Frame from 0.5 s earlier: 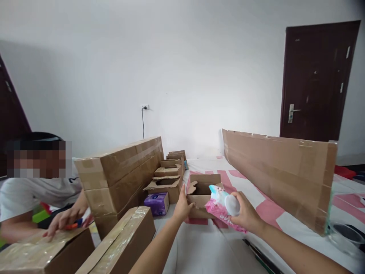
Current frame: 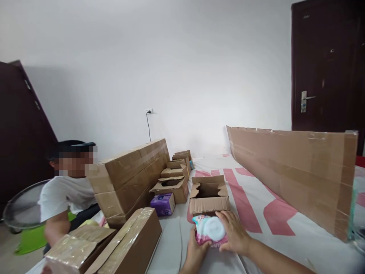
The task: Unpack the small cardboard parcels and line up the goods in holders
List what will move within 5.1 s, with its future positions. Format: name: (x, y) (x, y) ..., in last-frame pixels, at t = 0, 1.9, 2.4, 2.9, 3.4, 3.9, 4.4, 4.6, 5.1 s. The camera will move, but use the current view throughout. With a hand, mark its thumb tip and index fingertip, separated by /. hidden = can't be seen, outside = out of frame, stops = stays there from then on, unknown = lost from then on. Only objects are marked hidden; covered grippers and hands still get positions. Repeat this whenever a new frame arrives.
pink wet wipes pack: (211, 230) (210, 230) (212, 233) (211, 232) (211, 231) (211, 232) (209, 230) (215, 228) (163, 204)
open small cardboard box: (209, 196) (209, 196) (209, 196) (209, 196) (177, 197) (170, 186) stops
purple tissue pack: (163, 204) hidden (170, 186) (170, 183) hidden hidden hidden hidden hidden
right hand: (221, 249)/(216, 218) (219, 237)/(224, 212) (222, 244)/(226, 215) (223, 243)/(226, 215) (219, 241)/(224, 215) (220, 242)/(224, 216) (218, 240)/(223, 214) (217, 238)/(223, 214) (217, 236)/(217, 224)

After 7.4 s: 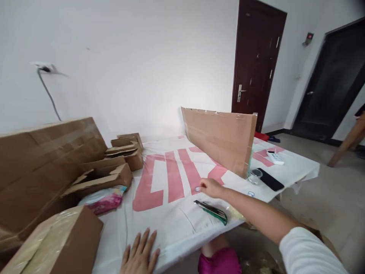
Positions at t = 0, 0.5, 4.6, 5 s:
small white sticker scrap: (198, 189) (252, 195) hidden hidden
taped cardboard parcel with loose seam: (57, 244) (57, 244) (57, 244) (123, 221)
right hand: (199, 188)/(200, 186) (251, 195)/(252, 192) (162, 252)/(159, 229) (161, 255)/(157, 246)

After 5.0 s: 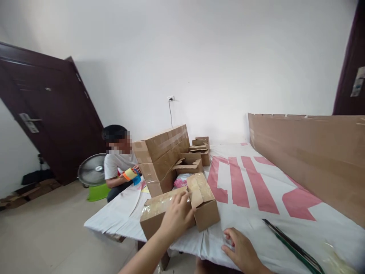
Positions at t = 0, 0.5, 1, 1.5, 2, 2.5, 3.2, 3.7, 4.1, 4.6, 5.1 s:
taped cardboard parcel with loose seam: (202, 199) (213, 203) (231, 208) (237, 226) (238, 227) (238, 225) (238, 225) (234, 226) (235, 228) (240, 232) (241, 255)
green utility knife: (292, 246) (277, 233) (280, 239) (263, 201) (228, 206) (285, 211) (288, 246) stops
green and white toothpaste pack: hidden hidden hidden hidden hidden hidden hidden (235, 224) (235, 224) (244, 236) (244, 259)
left hand: (189, 206)/(189, 193) (212, 218)/(223, 210) (225, 224)/(219, 205) (215, 240)/(203, 203) (216, 242)/(209, 205) (216, 241)/(209, 207) (216, 242)/(209, 206) (219, 240)/(210, 206) (217, 232)/(210, 206) (222, 258)/(208, 207) (204, 220)/(202, 212)
right hand: (226, 247)/(222, 235) (280, 243)/(273, 228) (284, 244)/(282, 238) (266, 204)/(259, 192) (239, 206)/(225, 203) (291, 211)/(275, 204) (273, 214)/(269, 209) (263, 230)/(269, 246) (262, 246)/(250, 226) (273, 260)/(274, 262) outside/(273, 271)

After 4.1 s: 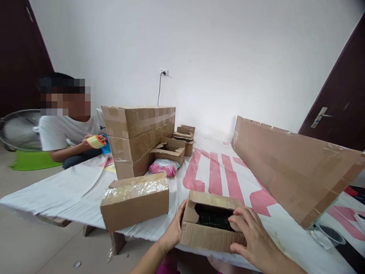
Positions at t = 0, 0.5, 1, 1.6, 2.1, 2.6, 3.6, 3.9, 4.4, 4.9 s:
taped cardboard parcel with loose seam: (213, 221) (214, 225) (213, 248) (227, 227) (228, 224) (220, 226) (217, 176) (218, 179) stops
green and white toothpaste pack: (214, 219) (220, 230) (217, 251) (220, 230) (220, 230) (210, 227) (218, 228) (214, 228) (225, 183) (214, 187)
left hand: (194, 224)/(189, 198) (194, 249)/(186, 198) (181, 211)/(179, 203) (210, 231)/(213, 220) (202, 215)/(199, 195) (199, 217)/(200, 198) (210, 199)/(213, 193) (205, 245)/(211, 216) (209, 187)/(212, 173) (198, 194)/(202, 180)
right hand: (235, 239)/(229, 221) (241, 252)/(241, 253) (241, 264)/(239, 261) (231, 255)/(227, 241) (234, 217)/(229, 206) (201, 219)/(206, 221) (217, 242)/(213, 215) (219, 243)/(214, 217) (234, 190)/(235, 177) (225, 197)/(224, 184)

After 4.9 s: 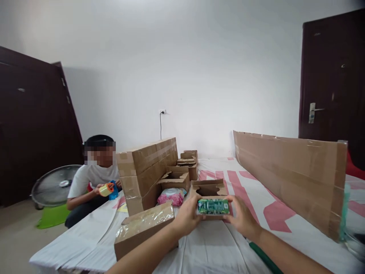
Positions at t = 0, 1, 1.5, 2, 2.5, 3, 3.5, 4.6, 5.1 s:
taped cardboard parcel with loose seam: (209, 194) (209, 194) (208, 203) (206, 203) stops
green utility knife: (265, 258) (265, 258) (265, 258) (265, 258) (251, 245) (208, 205) (208, 205) (211, 203) (212, 202)
green and white toothpaste pack: (213, 206) (212, 234) (213, 235) (214, 240) stops
left hand: (202, 217)/(203, 202) (196, 213)/(195, 200) (200, 199)/(199, 196) unknown
right hand: (228, 215)/(225, 201) (225, 243)/(223, 225) (224, 241)/(223, 227) (227, 242)/(228, 233) (263, 253)/(261, 250) (222, 214)/(217, 205) (222, 215)/(217, 205) (224, 214)/(219, 204) (220, 210)/(218, 203)

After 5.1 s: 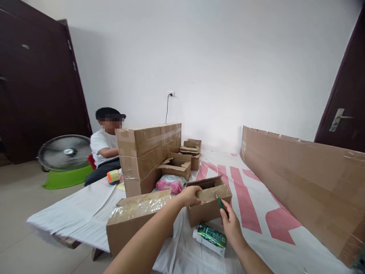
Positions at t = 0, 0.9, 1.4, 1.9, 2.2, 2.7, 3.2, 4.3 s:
taped cardboard parcel with loose seam: (209, 200) (211, 204) (210, 205) (214, 206) (214, 209) (214, 205) (213, 203) (219, 210)
green utility knife: (222, 205) (215, 199) (217, 187) (239, 176) (221, 191) (302, 273) outside (254, 244)
left hand: (203, 198)/(202, 194) (205, 204)/(204, 199) (203, 208)/(205, 199) (203, 210)/(206, 200) (204, 211)/(207, 202) (204, 209)/(208, 193) (201, 201)/(203, 188) (201, 224)/(211, 217)
right hand: (222, 208)/(220, 200) (221, 197)/(216, 197) (221, 191)/(218, 186) (233, 181)/(232, 179) (223, 195)/(221, 189) outside/(296, 263) outside/(293, 273) (246, 246)/(250, 243)

